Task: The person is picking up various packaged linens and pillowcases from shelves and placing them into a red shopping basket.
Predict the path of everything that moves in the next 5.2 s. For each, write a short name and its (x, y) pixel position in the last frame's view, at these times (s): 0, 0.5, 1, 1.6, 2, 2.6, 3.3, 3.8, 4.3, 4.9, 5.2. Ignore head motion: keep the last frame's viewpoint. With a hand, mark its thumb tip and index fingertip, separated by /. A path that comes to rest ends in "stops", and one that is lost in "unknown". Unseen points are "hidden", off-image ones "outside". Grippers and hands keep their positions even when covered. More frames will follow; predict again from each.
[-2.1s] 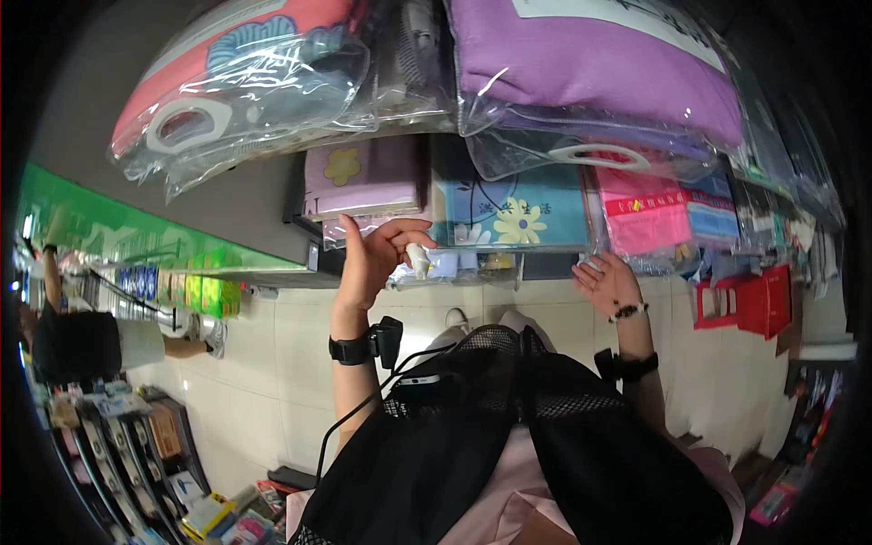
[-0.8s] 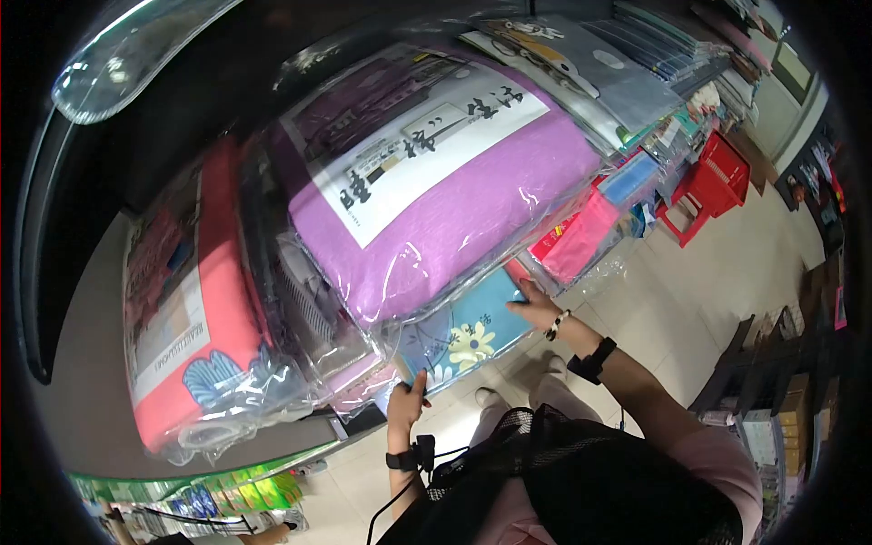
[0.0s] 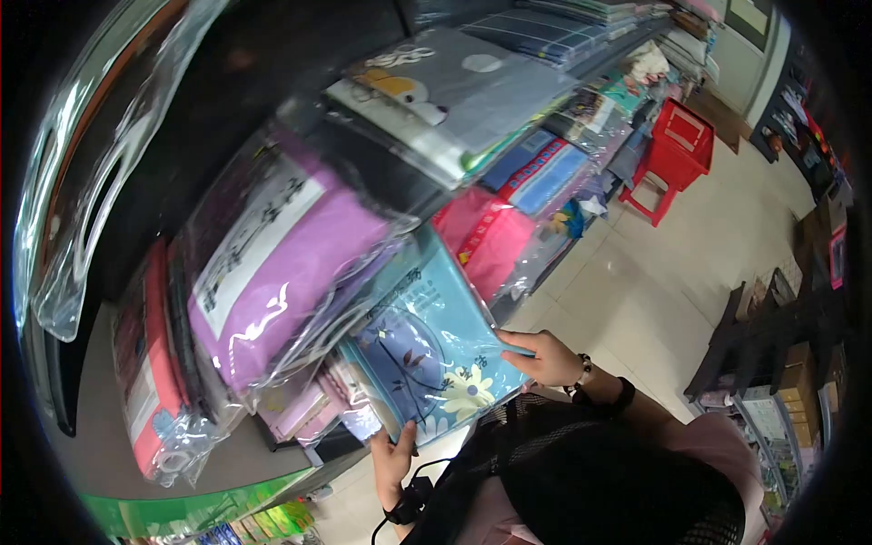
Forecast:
light blue floral linen package: (425, 341) (638, 251) (729, 263) (722, 162) (716, 142) (711, 113) (688, 120) (683, 126) (685, 124) (688, 137) (688, 137)
left hand: (412, 425)/(412, 431) (602, 333)/(592, 336) (703, 277)/(690, 274) (710, 167)/(701, 170) (711, 140)/(703, 144) (710, 103)/(703, 102) (686, 112)/(681, 112) (683, 113)/(678, 113) (692, 112)/(685, 112) (683, 131)/(682, 140) (654, 158)/(659, 167)
right hand: (508, 360)/(494, 336) (691, 315)/(689, 291) (744, 321)/(745, 308) (748, 197)/(748, 187) (744, 163)/(742, 159) (732, 118)/(730, 117) (702, 118)/(702, 117) (703, 130)/(700, 128) (702, 127)/(702, 129) (722, 163)/(719, 163) (718, 224)/(720, 227)

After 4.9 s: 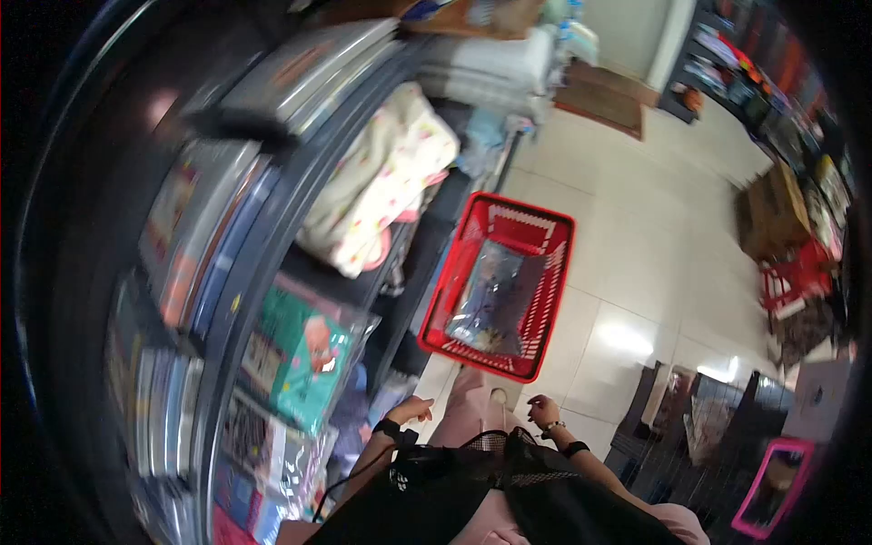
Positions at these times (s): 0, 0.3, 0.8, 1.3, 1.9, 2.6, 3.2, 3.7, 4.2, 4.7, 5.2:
teal green linen package: (297, 354) (297, 354) (297, 354) (297, 354) (297, 354) (321, 377) (342, 367) (344, 382) (490, 308) (510, 304) (501, 274)
left hand: (433, 400)/(429, 419) (385, 454)/(394, 463) (329, 506)/(343, 505) (314, 519)/(330, 517) (338, 476)/(351, 475) (329, 432)/(347, 428) (329, 441)/(337, 442) (360, 460)/(352, 462) (455, 371)/(446, 367) (484, 324)/(473, 323) (470, 294)/(464, 291)
right hand: (535, 405)/(529, 405) (552, 432)/(557, 432) (379, 450)/(373, 442) (304, 449)/(295, 431) (334, 377)/(354, 361) (314, 354)/(326, 344) (373, 379)/(377, 372) (408, 423)/(387, 404) (541, 370)/(542, 354) (536, 343)/(540, 335) (520, 306)/(527, 306)

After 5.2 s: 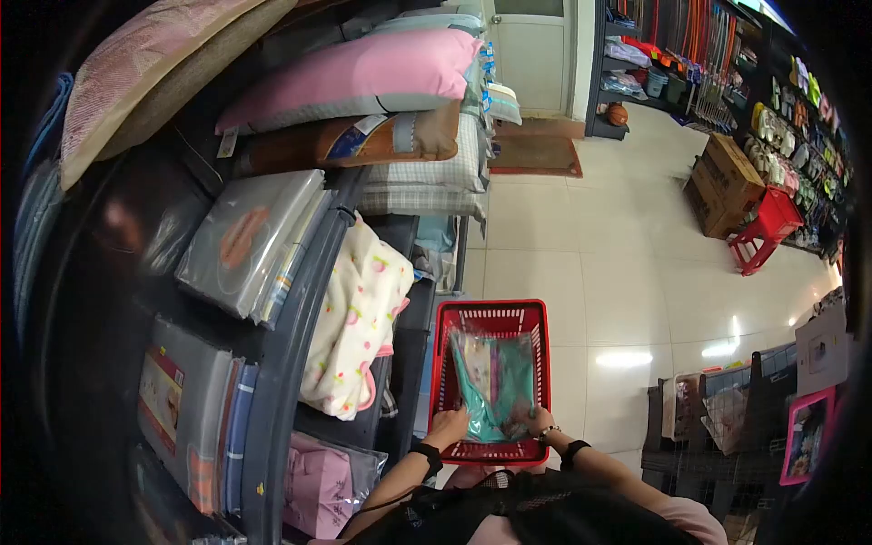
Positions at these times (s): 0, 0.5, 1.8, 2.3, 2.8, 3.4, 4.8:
pink linen package: (327, 488) (327, 488) (327, 488) (353, 515) (403, 510) (387, 490) (496, 398)
left hand: (469, 418)/(463, 416) (465, 417)/(457, 408) (422, 543)/(431, 544) outside outside outside (450, 458)/(442, 460)
right hand: (519, 415)/(526, 411) (513, 416)/(522, 405) (432, 477)/(422, 473) (351, 498)/(354, 484) (440, 501)/(435, 492) (458, 506)/(447, 494) (549, 441)/(560, 418)

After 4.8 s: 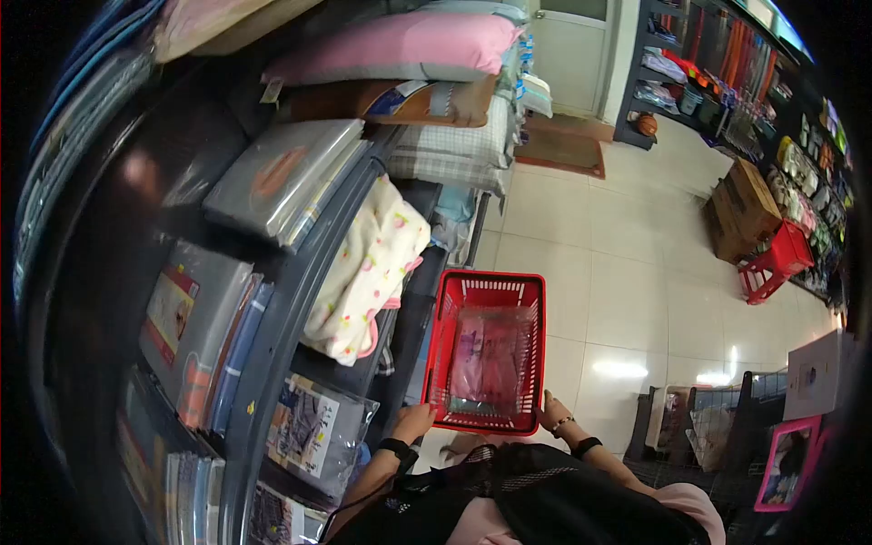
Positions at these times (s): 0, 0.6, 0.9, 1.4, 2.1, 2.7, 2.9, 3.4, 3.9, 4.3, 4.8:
gray Fashion Time linen package: (316, 433) (316, 433) (316, 433) (336, 458) (365, 457) (350, 470) (362, 457) (452, 439) (486, 341) (481, 322) (490, 346)
left hand: (436, 411)/(428, 413) (361, 478)/(369, 483) (349, 498)/(350, 504) (355, 513)/(379, 508) (365, 506)/(373, 497) (365, 539)/(362, 531) (362, 530)/(357, 520) (406, 458)/(411, 458) (456, 373)/(450, 376) (466, 357)/(452, 365) (459, 401)/(450, 409)
right hand: (535, 409)/(549, 390) (408, 423)/(396, 407) (350, 429)/(357, 402) (345, 428)/(351, 421) (401, 451)/(400, 451) (409, 505)/(409, 492) (424, 503)/(424, 491) (485, 470)/(492, 463) (521, 373)/(528, 369) (497, 364)/(521, 346) (515, 392)/(506, 377)

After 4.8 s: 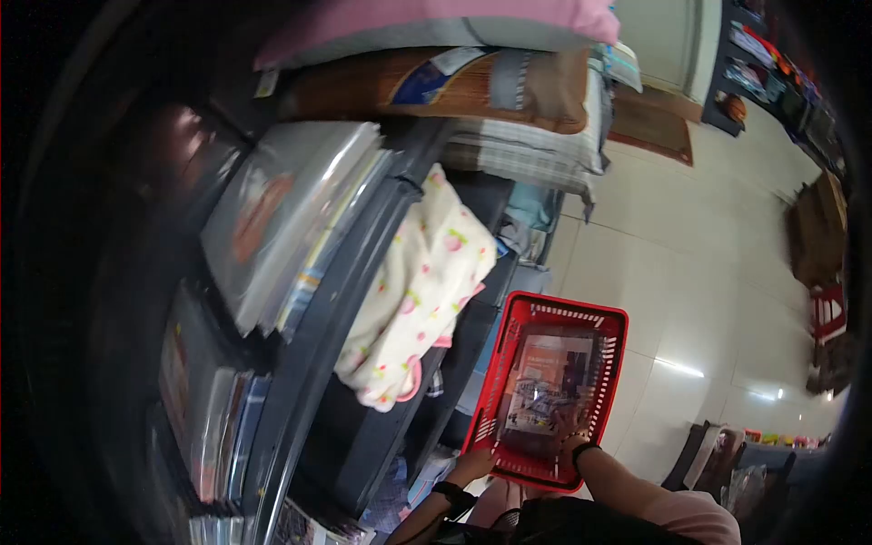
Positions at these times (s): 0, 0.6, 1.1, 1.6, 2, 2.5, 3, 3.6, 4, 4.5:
gray Fashion Time linen package: (548, 392) (569, 392) stops
left hand: (498, 457)/(488, 460) outside outside outside outside outside outside outside outside outside
right hand: (562, 449)/(557, 428) (529, 494)/(530, 473) (519, 533)/(508, 523) outside outside/(347, 542) outside outside outside outside outside

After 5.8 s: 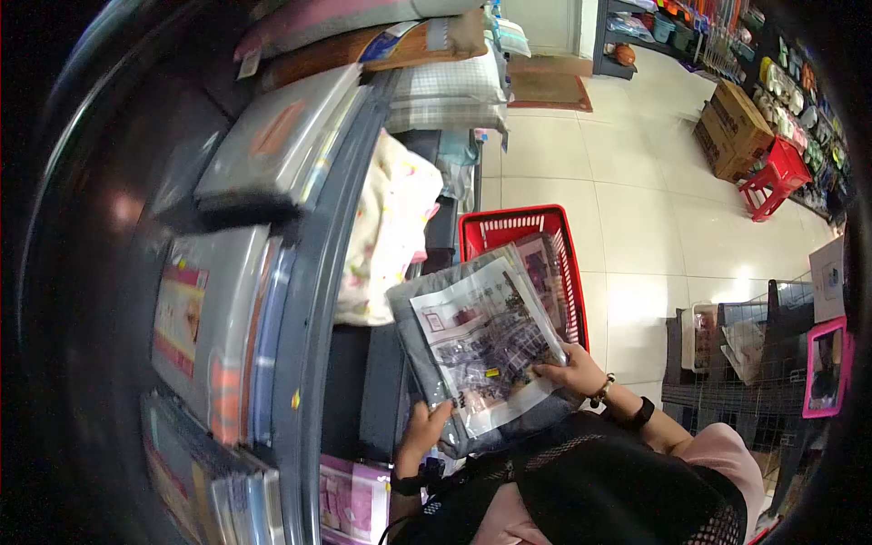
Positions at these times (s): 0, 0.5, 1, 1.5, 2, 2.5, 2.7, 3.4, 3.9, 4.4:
gray linen package with plaid bedding picture: (484, 347) (538, 284) (530, 295) (550, 313) stops
purple linen package: (352, 501) (352, 501) (352, 501) (352, 501) (352, 501) (352, 501) (395, 498) (436, 511) (429, 501) (451, 463)
left hand: (445, 405)/(440, 412) (522, 308)/(509, 321) (505, 340)/(492, 351) (506, 458)/(504, 467) outside outside outside outside outside outside
right hand: (538, 370)/(541, 363) (585, 290)/(588, 284) (572, 300)/(577, 279) (531, 347)/(528, 344) (531, 503)/(524, 501) (453, 490)/(446, 467) (432, 517)/(439, 502) (462, 530)/(460, 518) (460, 543)/(442, 533) (516, 529)/(504, 512)

